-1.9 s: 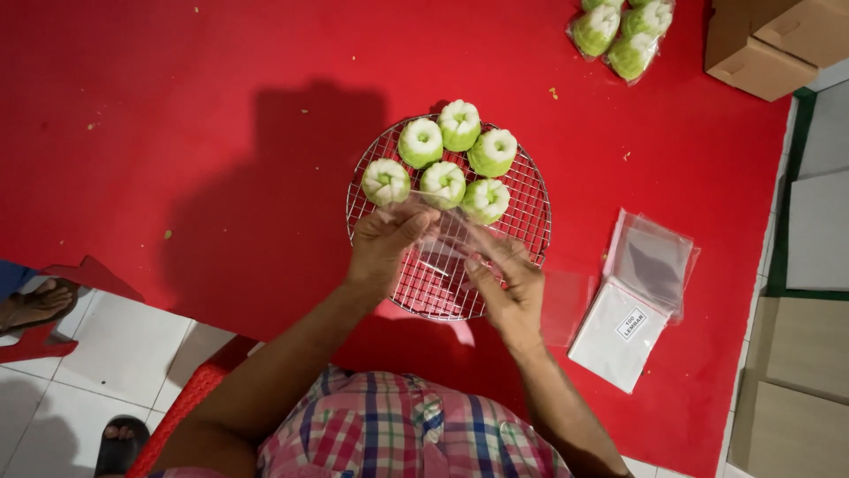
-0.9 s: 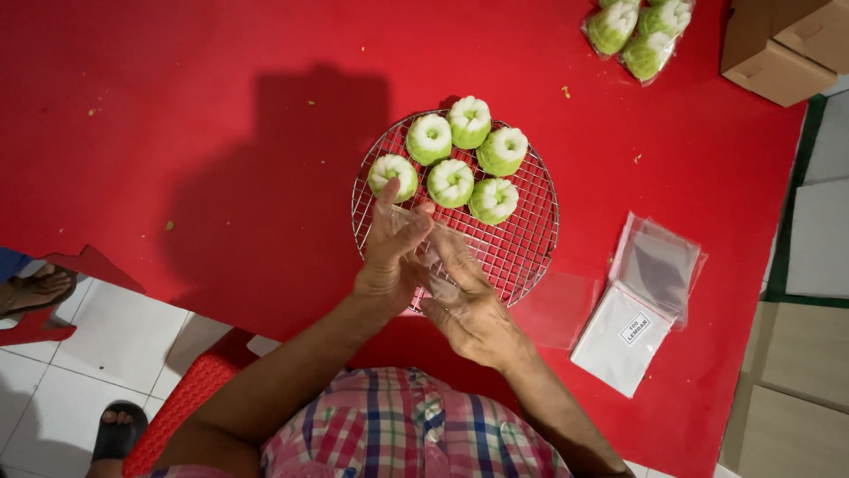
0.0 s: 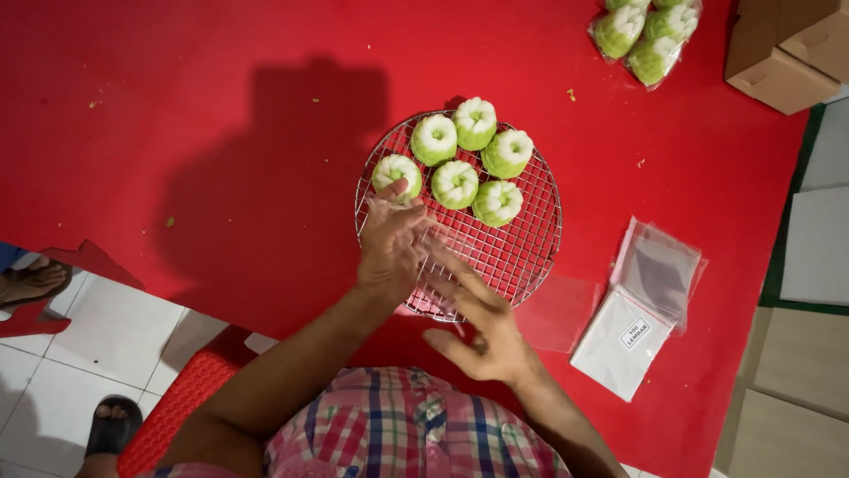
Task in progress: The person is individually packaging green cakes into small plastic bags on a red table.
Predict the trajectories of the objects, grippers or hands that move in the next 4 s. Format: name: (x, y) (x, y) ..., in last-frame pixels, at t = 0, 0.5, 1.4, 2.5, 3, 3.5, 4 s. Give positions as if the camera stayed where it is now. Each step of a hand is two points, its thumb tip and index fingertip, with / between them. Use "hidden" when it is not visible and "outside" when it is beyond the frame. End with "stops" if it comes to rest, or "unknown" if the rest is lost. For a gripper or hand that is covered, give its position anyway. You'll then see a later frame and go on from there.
green and white cake: (497, 203) (497, 203) (522, 271) (495, 252) (486, 226) (513, 214) (534, 196)
small clear plastic bag: (424, 246) (402, 223) (413, 205) (420, 191) (436, 154) (483, 126) (522, 122)
left hand: (425, 202)/(403, 181) (389, 169)/(391, 155) (397, 154)/(390, 120) (437, 179)/(417, 118) (464, 164)/(416, 109) (498, 177)/(474, 124) (508, 214)/(507, 155)
right hand: (420, 333)/(420, 279) (485, 221)/(516, 179) (517, 303)/(528, 248) (485, 279)/(508, 240) (473, 257)/(499, 213) (490, 244)/(516, 209) (514, 222)/(540, 203)

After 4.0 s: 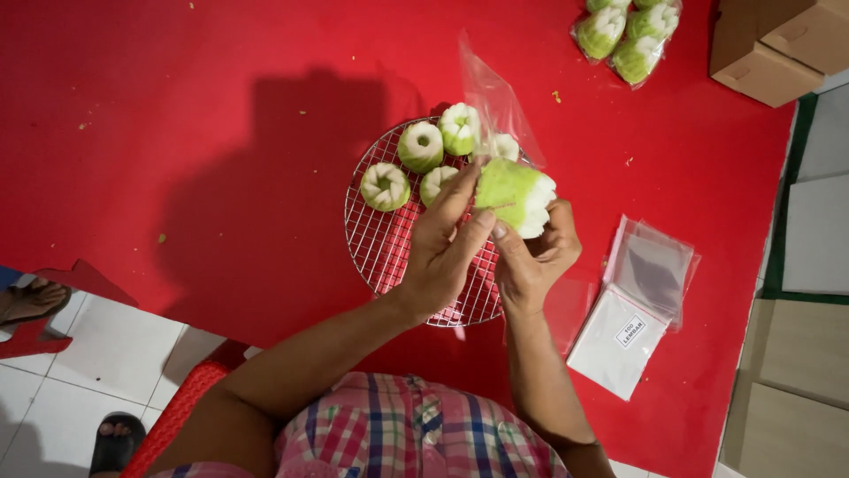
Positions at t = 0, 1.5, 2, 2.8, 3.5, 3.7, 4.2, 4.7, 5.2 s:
green and white cake: (515, 199) (499, 185) (499, 187) (500, 186) (497, 176) (498, 183) (497, 178) (506, 173) (490, 166)
small clear plastic bag: (499, 126) (472, 132) (473, 134) (484, 139) (480, 129) (485, 136) (485, 138) (509, 143) (487, 149)
left hand: (488, 218)/(485, 159) (460, 191)/(465, 191) (465, 193)/(466, 193) (473, 192)/(473, 188) (465, 182)/(464, 186) (466, 186)/(467, 190) (471, 192)/(472, 196) (491, 221)/(458, 163) (465, 202)/(474, 165)
right hand: (497, 225)/(523, 205) (472, 207)/(516, 179) (473, 211)/(522, 179) (477, 199)/(524, 181) (476, 200)/(525, 168) (474, 199)/(526, 168) (474, 195)/(519, 166) (477, 194)/(505, 165) (460, 185)/(494, 150)

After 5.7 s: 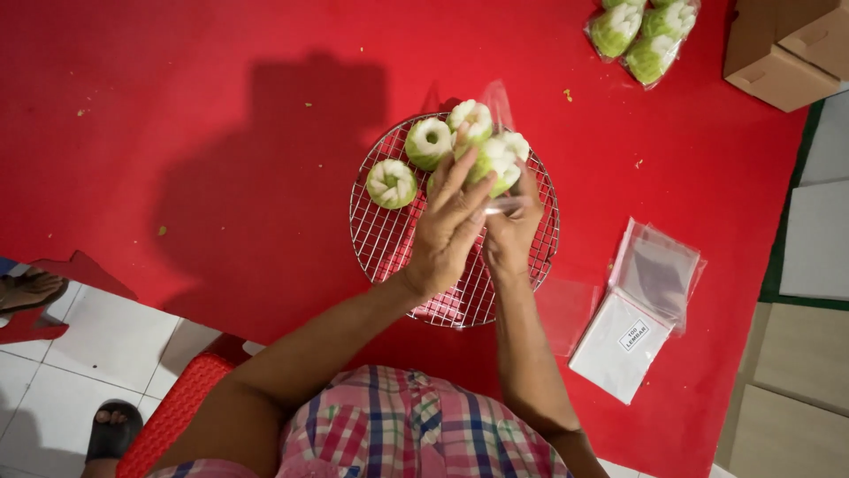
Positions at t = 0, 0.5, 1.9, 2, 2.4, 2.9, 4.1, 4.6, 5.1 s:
green and white cake: (492, 167) (481, 172) (424, 200) (422, 198) (423, 203) (405, 160) outside (435, 3) hidden
small clear plastic bag: (496, 153) (486, 178) (438, 219) (437, 217) (438, 229) (412, 183) outside (432, 17) hidden
small clear plastic bag: hidden hidden hidden hidden hidden hidden (644, 211) (659, 273) (711, 298)
left hand: (478, 207)/(495, 173) (475, 241)/(496, 213) (397, 150)/(410, 152) (399, 152)/(417, 147) (412, 155)/(422, 160) (464, 256)/(414, 157) (330, 31)/outside (507, 197)/(515, 153) (625, 277)/(582, 228)
right hand: (473, 189)/(503, 152) (465, 191)/(507, 160) (412, 232)/(442, 180) (410, 230)/(444, 172) (427, 233)/(439, 182) (397, 190)/(425, 139) (377, 23)/outside (630, 273)/(641, 277) (670, 296)/(659, 289)

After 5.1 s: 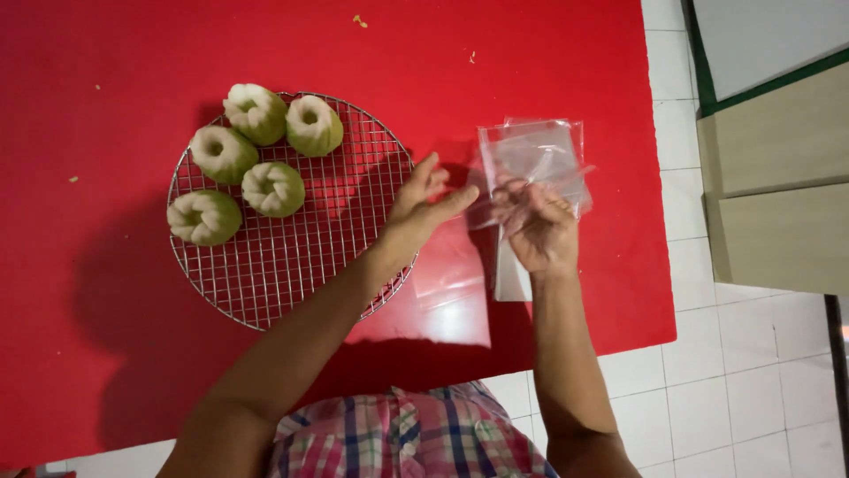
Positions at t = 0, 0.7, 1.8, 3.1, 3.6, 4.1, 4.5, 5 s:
small clear plastic bag: (533, 183) (431, 207) (367, 226) (300, 283) (261, 302) (210, 315) (152, 354) (156, 350)
left hand: (475, 192)/(433, 157) (428, 237)/(438, 193) (384, 204)/(405, 238) (344, 202)/(359, 245) (293, 213)/(332, 240) (275, 231)/(278, 221) (238, 257)/(227, 219) (204, 278)/(183, 232)
right hand: (530, 188)/(516, 186) (494, 205)/(485, 203) (498, 256)/(490, 229) (394, 268)/(395, 253) (346, 256)/(332, 236) (332, 256)/(297, 214) (278, 306)/(251, 265) (273, 353)/(237, 325)

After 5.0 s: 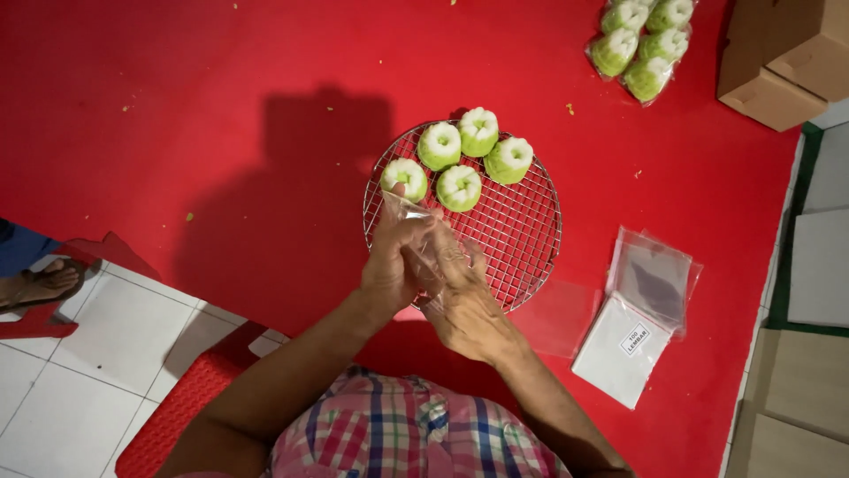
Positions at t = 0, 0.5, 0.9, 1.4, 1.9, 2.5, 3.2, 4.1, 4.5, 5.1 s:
green and white cake: (459, 189) (459, 189) (459, 189) (459, 189) (459, 189) (459, 189) (459, 189) (473, 191) (452, 234) (450, 218)
small clear plastic bag: (427, 244) (416, 242) (417, 228) (413, 219) (412, 212) (404, 205) (400, 206) (372, 172) (386, 158) (394, 151)
left hand: (435, 218)/(407, 181) (414, 197)/(390, 171) (411, 181)/(382, 173) (406, 179)/(381, 168) (411, 161)/(381, 164) (404, 165)/(383, 162) (392, 161)/(378, 158) (348, 139)/(358, 125) (363, 146)/(362, 103) (367, 132)/(383, 113)
right hand: (420, 302)/(409, 266) (420, 282)/(406, 245) (446, 269)/(433, 266) (441, 272)/(427, 248) (432, 242)/(424, 234) (412, 258)/(409, 216) (414, 266)/(398, 238) (460, 203)/(480, 179) (449, 261)/(462, 213) (432, 244)/(467, 192)

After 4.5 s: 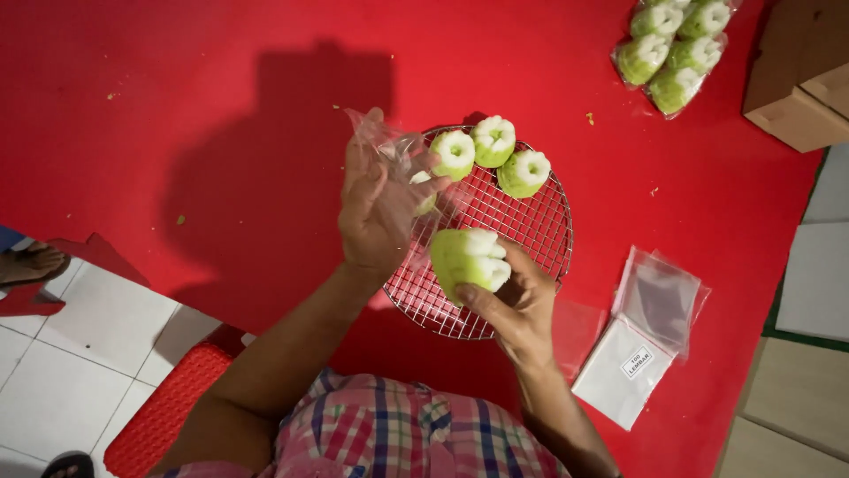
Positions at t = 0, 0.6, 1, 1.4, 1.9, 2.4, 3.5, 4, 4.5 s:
green and white cake: (468, 263) (467, 246) (476, 252) (505, 255) (508, 270) (520, 287) (526, 278) (540, 288) (544, 277)
small clear plastic bag: (402, 179) (411, 171) (447, 172) (462, 219) (459, 234) (487, 237) (499, 238) (523, 242) (528, 232)
left hand: (379, 169)/(378, 116) (383, 153)/(400, 127) (436, 174)/(417, 138) (492, 277)/(457, 233) (488, 285)/(442, 247) (479, 261)/(480, 258) (491, 263)/(499, 269) (514, 267)/(519, 269) (523, 280)/(529, 269)
right hand: (463, 293)/(480, 240) (446, 273)/(487, 220) (469, 276)/(486, 221) (513, 271)/(515, 246) (518, 277)/(510, 263) (535, 293)/(515, 275) (522, 301)/(532, 272) (533, 316)/(543, 281) (523, 288)/(566, 268)

